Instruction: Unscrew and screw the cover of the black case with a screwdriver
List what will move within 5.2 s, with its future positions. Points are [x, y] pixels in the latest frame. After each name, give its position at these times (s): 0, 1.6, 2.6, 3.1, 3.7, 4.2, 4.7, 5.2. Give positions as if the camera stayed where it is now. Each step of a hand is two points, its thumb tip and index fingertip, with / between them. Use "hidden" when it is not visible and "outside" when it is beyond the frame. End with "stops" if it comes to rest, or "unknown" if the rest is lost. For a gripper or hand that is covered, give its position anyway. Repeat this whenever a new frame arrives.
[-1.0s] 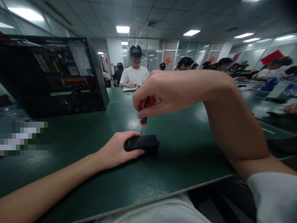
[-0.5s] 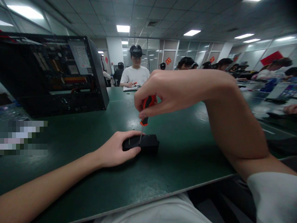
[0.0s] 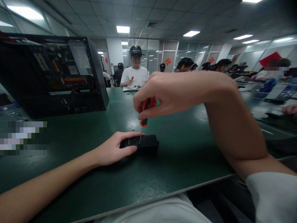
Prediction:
orange and black screwdriver: [145, 118] [169, 114] [166, 115] [162, 122] [163, 131] [153, 141] [152, 134] [150, 133]
black case with green circuit board: [142, 149] [143, 147] [136, 147] [136, 147] [136, 146] [137, 146] [135, 145] [132, 144]
flat black case cover: [139, 142] [141, 141] [134, 141] [134, 140] [135, 140] [134, 137] [132, 136] [129, 128]
left hand: [137, 148]/[144, 136] [144, 146]/[145, 138] [140, 145]/[140, 137] [140, 145]/[140, 137] [140, 145]/[141, 135] [139, 144]/[141, 133] [139, 142]/[139, 130] [135, 129]/[135, 125]
right hand: [140, 120]/[142, 117] [168, 114]/[178, 114] [170, 117]/[171, 118] [167, 125]/[165, 126] [162, 138]/[168, 135] [149, 150]/[153, 147] [153, 137]/[148, 132] [149, 138]/[147, 135]

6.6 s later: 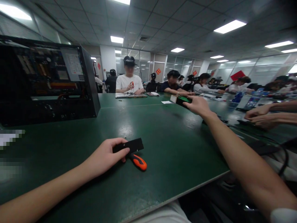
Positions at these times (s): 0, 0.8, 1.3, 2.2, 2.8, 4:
flat black case cover: [129, 147] [128, 148] [128, 148] [129, 146] [183, 101] [191, 111]

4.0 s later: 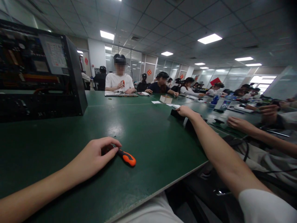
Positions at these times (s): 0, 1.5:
left hand: [121, 149]/[122, 149] [119, 155]/[127, 154]
right hand: [174, 112]/[176, 111] [189, 114]/[195, 117]

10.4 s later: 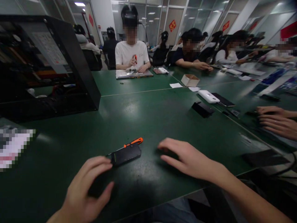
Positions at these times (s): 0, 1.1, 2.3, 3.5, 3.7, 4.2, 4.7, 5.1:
orange and black screwdriver: [129, 145] [136, 133] [154, 119] [133, 117] [139, 117] [141, 117] [143, 116] [144, 116]
closed black case: [126, 155] [128, 147] [132, 141] [130, 142] [132, 141] [130, 140] [138, 135] [137, 137]
right hand: [164, 159]/[158, 153] [137, 137]/[135, 134] [157, 122]/[160, 104] [129, 121]/[131, 120] [133, 119]/[136, 121] [134, 121]/[124, 125] [130, 117]/[127, 119] [139, 114]/[134, 115]

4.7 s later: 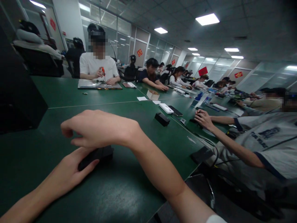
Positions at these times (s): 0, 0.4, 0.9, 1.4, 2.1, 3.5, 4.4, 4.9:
orange and black screwdriver: [94, 135] [96, 134] [84, 144] [85, 144] hidden [125, 135] [127, 140] [125, 143]
closed black case: [96, 158] [94, 161] [93, 164] [95, 163] [91, 166] [92, 169] stops
left hand: [98, 160]/[101, 147] [95, 165]/[95, 149] [94, 168]/[94, 157] [94, 168]/[95, 157] [94, 169]/[96, 158] [96, 172]/[100, 157] [97, 172]/[100, 157] [97, 175]/[101, 159]
right hand: [77, 138]/[71, 142] [91, 132]/[84, 134] [82, 142]/[73, 149] [81, 143]/[74, 149] [69, 158]/[68, 164] [128, 123]/[136, 129] [123, 136]/[135, 138] [119, 138]/[129, 140]

